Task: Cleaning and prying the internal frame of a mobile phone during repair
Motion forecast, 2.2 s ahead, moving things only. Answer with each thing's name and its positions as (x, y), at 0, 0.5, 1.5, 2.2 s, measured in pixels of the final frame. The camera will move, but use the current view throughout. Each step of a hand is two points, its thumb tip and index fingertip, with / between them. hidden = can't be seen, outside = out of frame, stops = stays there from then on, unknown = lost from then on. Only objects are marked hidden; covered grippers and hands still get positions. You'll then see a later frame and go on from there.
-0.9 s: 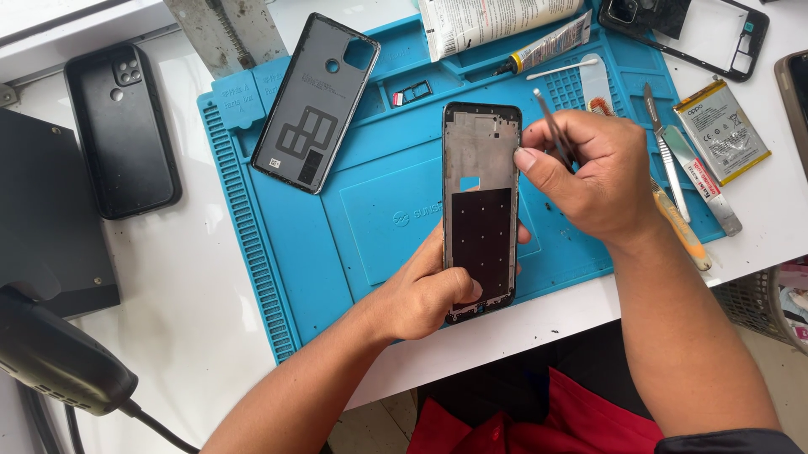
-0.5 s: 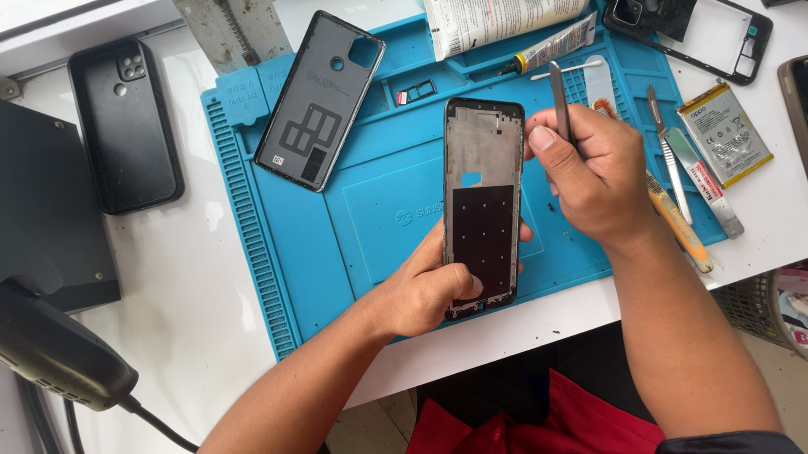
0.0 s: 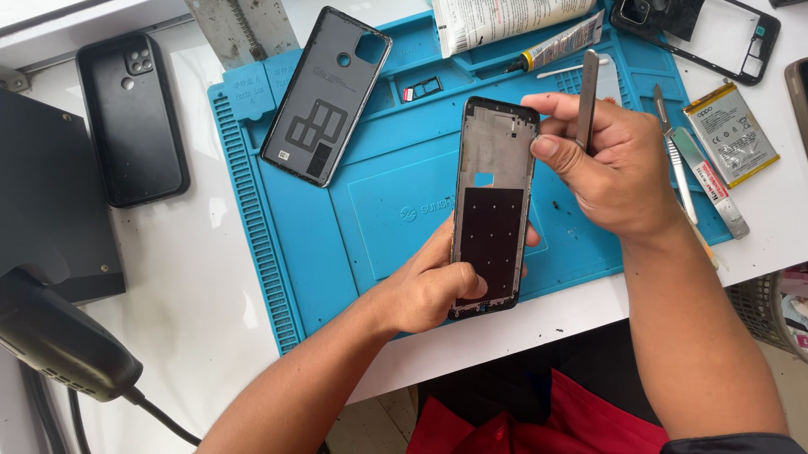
metal tweezers: (587, 106) (611, 95) (593, 102) (584, 110)
right hand: (533, 139)/(530, 102) (541, 162)/(539, 101) (532, 162)/(532, 103) (531, 143)/(533, 106)

